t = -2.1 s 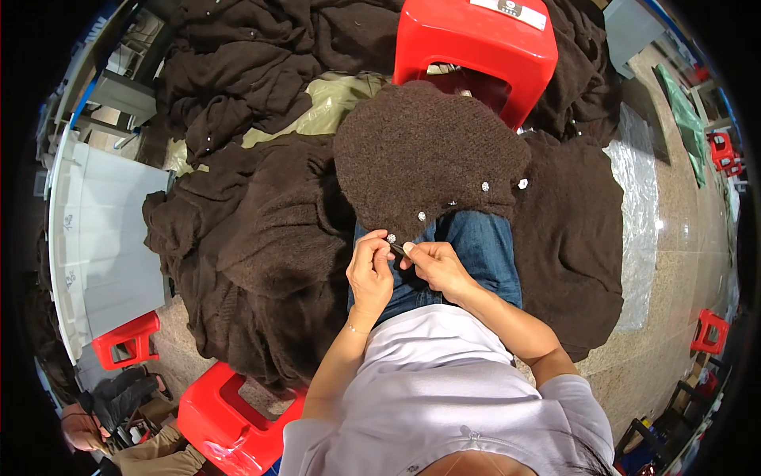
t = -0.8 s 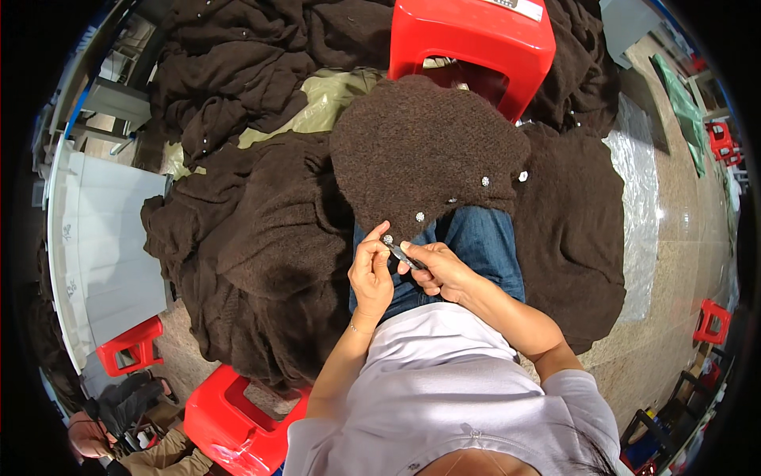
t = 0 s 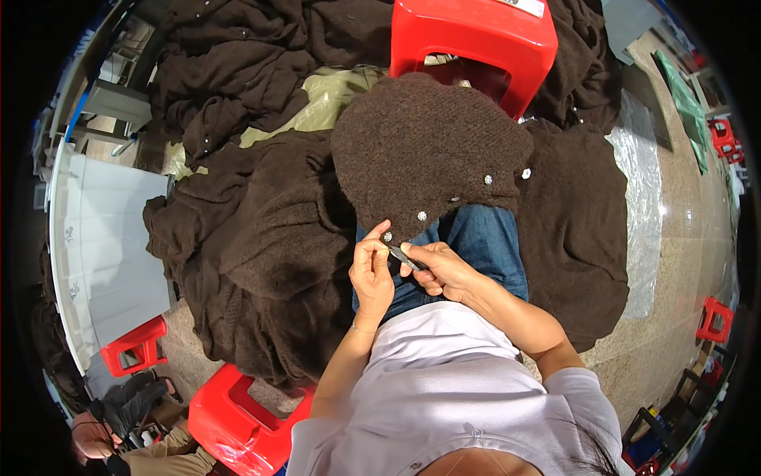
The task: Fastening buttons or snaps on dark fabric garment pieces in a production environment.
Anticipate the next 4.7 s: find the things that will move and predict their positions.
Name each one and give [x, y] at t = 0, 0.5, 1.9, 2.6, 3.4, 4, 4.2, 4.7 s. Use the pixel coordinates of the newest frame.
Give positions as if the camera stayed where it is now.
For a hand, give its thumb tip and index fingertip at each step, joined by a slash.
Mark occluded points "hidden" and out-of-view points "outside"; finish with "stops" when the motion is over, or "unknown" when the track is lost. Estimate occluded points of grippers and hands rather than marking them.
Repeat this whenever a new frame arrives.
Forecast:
small black thread snips: [403, 257] [405, 255] [403, 253] [399, 253] [512, 193] [453, 226] [426, 231] [402, 240]
left hand: [382, 245]/[384, 246] [384, 246]/[385, 248] [381, 247]/[381, 251] [380, 251]/[382, 254] [352, 248]/[351, 244] [398, 237]/[390, 232] [394, 236]/[390, 233] [391, 240]/[390, 239]
right hand: [406, 244]/[408, 272] [408, 240]/[409, 269] [406, 241]/[405, 269] [401, 242]/[407, 269] [495, 186]/[502, 174] [440, 225]/[436, 221] [432, 226]/[420, 245] [410, 233]/[412, 261]

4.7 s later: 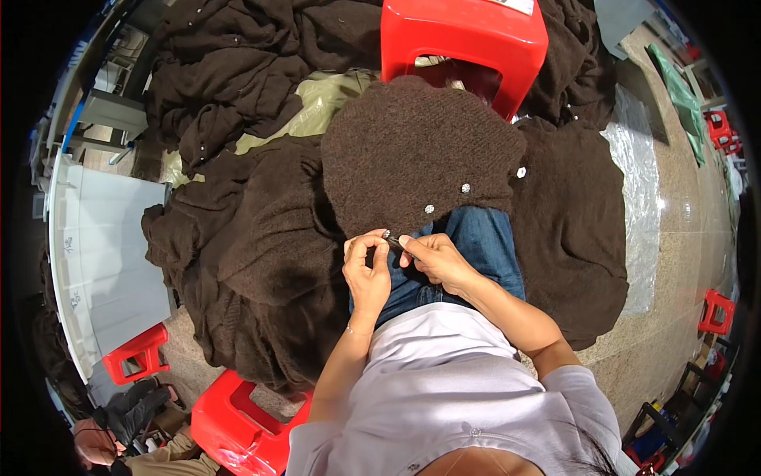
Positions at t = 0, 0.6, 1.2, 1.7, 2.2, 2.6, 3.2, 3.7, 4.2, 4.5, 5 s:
small black thread snips: [396, 244] [437, 237] [462, 206] [463, 212] [460, 219] [460, 219] [461, 217] [465, 213] [483, 208] [480, 212] [481, 223]
brown knit cardigan with buttons: [417, 155] [420, 156] [420, 155] [421, 155] [422, 154] [421, 154] [421, 156] [422, 157] [424, 152] [427, 146] [429, 144]
left hand: [385, 244]/[383, 243] [397, 237]/[393, 235] [412, 222]/[411, 216] [423, 224]/[418, 213] [423, 218]/[421, 211] [406, 211]/[405, 206] [422, 220]/[422, 217] [411, 220]/[412, 218] [395, 209]/[395, 210] [453, 196]/[460, 181] [444, 183]/[447, 185]
right hand: [404, 236]/[406, 264] [441, 234]/[435, 259] [447, 207]/[459, 236] [449, 213]/[461, 243] [444, 221]/[456, 243] [443, 221]/[458, 243] [444, 218]/[456, 243] [445, 215]/[455, 236] [466, 207]/[465, 210] [462, 212]/[463, 209] [493, 208]/[458, 218]

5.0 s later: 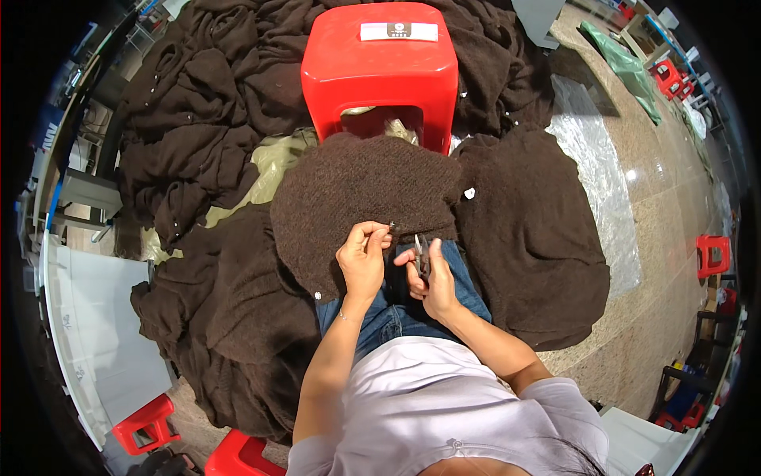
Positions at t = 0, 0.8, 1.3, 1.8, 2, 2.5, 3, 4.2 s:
small black thread snips: [422, 257] [357, 278] [322, 288] [626, 192] [701, 230] [729, 295] hidden [503, 349]
brown knit cardigan with buttons: [360, 196] [343, 208] [331, 208] [308, 203] [437, 171] [513, 207] [587, 206] [562, 223]
left hand: [381, 228]/[384, 230] [377, 256]/[380, 268] [303, 254]/[285, 230] [317, 203]/[284, 187] [324, 206]/[294, 186] [418, 226]/[405, 197] [537, 84]/[549, 51] [448, 210]/[457, 195]
right hand: [430, 241]/[401, 257] [426, 236]/[414, 263] [331, 294]/[322, 268] [571, 174]/[586, 153] [659, 201]/[673, 179] [715, 247]/[720, 241] [738, 254]/[739, 250] [495, 353]/[500, 348]

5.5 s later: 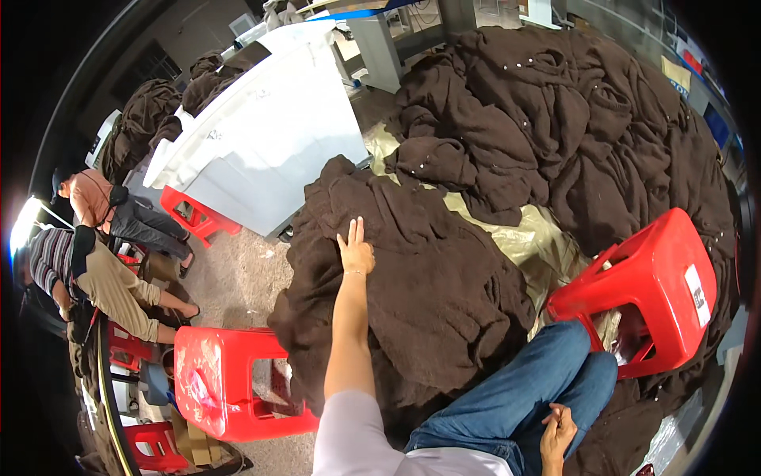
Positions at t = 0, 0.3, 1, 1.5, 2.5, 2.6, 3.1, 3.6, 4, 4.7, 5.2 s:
small black thread snips: [556, 416] [551, 412] [529, 421] [511, 429] [510, 418] [508, 432] [561, 447] [603, 454] [577, 457] [630, 449] [575, 442]
brown knit cardigan with buttons: [422, 286] [415, 290] [451, 317] [450, 332] [459, 353] [464, 357] [507, 335] [515, 371] [529, 394] [541, 371] [538, 370]
left hand: [368, 254]/[366, 245] [370, 237]/[373, 235] outside [387, 247]/[373, 249] [478, 401]/[475, 393] [483, 326]/[481, 293] [581, 249]/[600, 227] [493, 429]/[502, 423] [554, 366]/[581, 356] [480, 376]/[494, 374] [507, 437]/[527, 431]
right hand: [558, 409]/[552, 409] [552, 406]/[547, 406] [519, 394]/[510, 395] [492, 434]/[492, 425] [501, 422]/[504, 415] [499, 439]/[500, 433] [585, 403]/[581, 402] [601, 442]/[598, 438] [565, 455]/[571, 444] [628, 440]/[626, 443] [576, 449]/[588, 439]

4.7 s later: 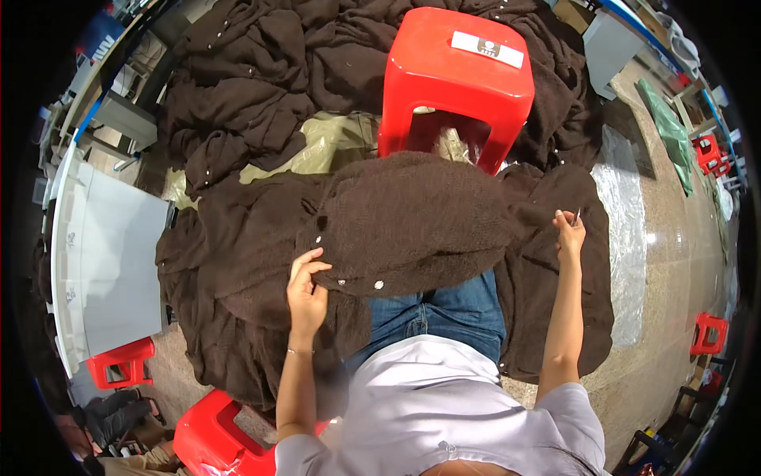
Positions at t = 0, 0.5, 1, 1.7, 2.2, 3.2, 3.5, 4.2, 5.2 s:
small black thread snips: [575, 218] [490, 255] [551, 230] [475, 303] [449, 284] [416, 289] [416, 286] [435, 280] [392, 229]
brown knit cardigan with buttons: [410, 226] [396, 229] [424, 219] [426, 223] [429, 221] [429, 220] [430, 220] [428, 221] [425, 215]
left hand: [320, 277]/[325, 266] [400, 304]/[406, 285] [332, 246]/[328, 239] [410, 286]/[402, 280] [410, 284]/[408, 282] [405, 287]/[406, 283] [403, 288]/[405, 285] [387, 287]/[387, 285] [352, 209]/[325, 191]
right hand: [564, 212]/[565, 216] [500, 259]/[499, 243] [554, 242]/[553, 227] [463, 298]/[462, 290] [456, 284]/[440, 290] [422, 282]/[421, 309] [424, 281]/[422, 308] [443, 276]/[435, 300] [386, 242]/[382, 229]

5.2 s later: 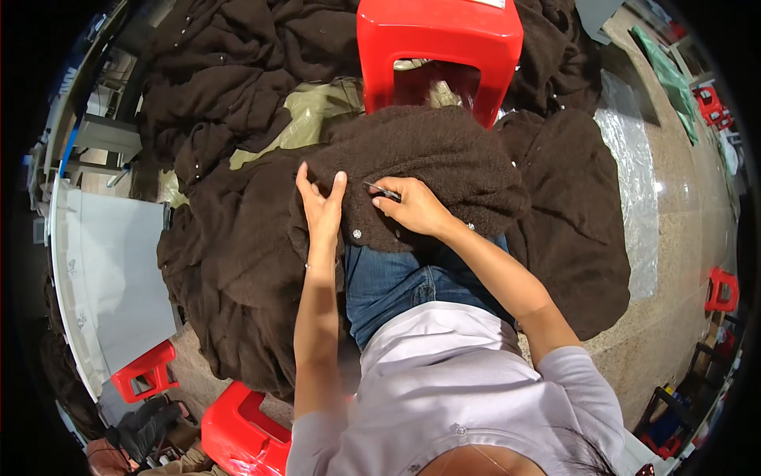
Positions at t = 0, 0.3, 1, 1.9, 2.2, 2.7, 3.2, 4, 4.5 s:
small black thread snips: [384, 192] [428, 134] [440, 198] [393, 188] [401, 174] [387, 182] [375, 187] [431, 209] [420, 202]
brown knit cardigan with buttons: [419, 173] [396, 144] [396, 147] [398, 151] [398, 149] [399, 149] [400, 150] [406, 147] [409, 148]
left hand: [339, 177]/[310, 163] [298, 154]/[277, 141] [380, 186]/[368, 177] [360, 181]/[360, 181] [361, 182]/[357, 179] [369, 183]/[366, 181] [362, 185]/[363, 184] [400, 187]/[392, 178] [402, 190]/[397, 187]
right hand: [379, 206]/[374, 194] [427, 143]/[421, 123] [431, 192]/[426, 181] [401, 180]/[393, 205] [389, 174]/[386, 190] [398, 176]/[388, 207] [381, 183]/[382, 214] [417, 209]/[411, 216] [425, 202]/[411, 217]

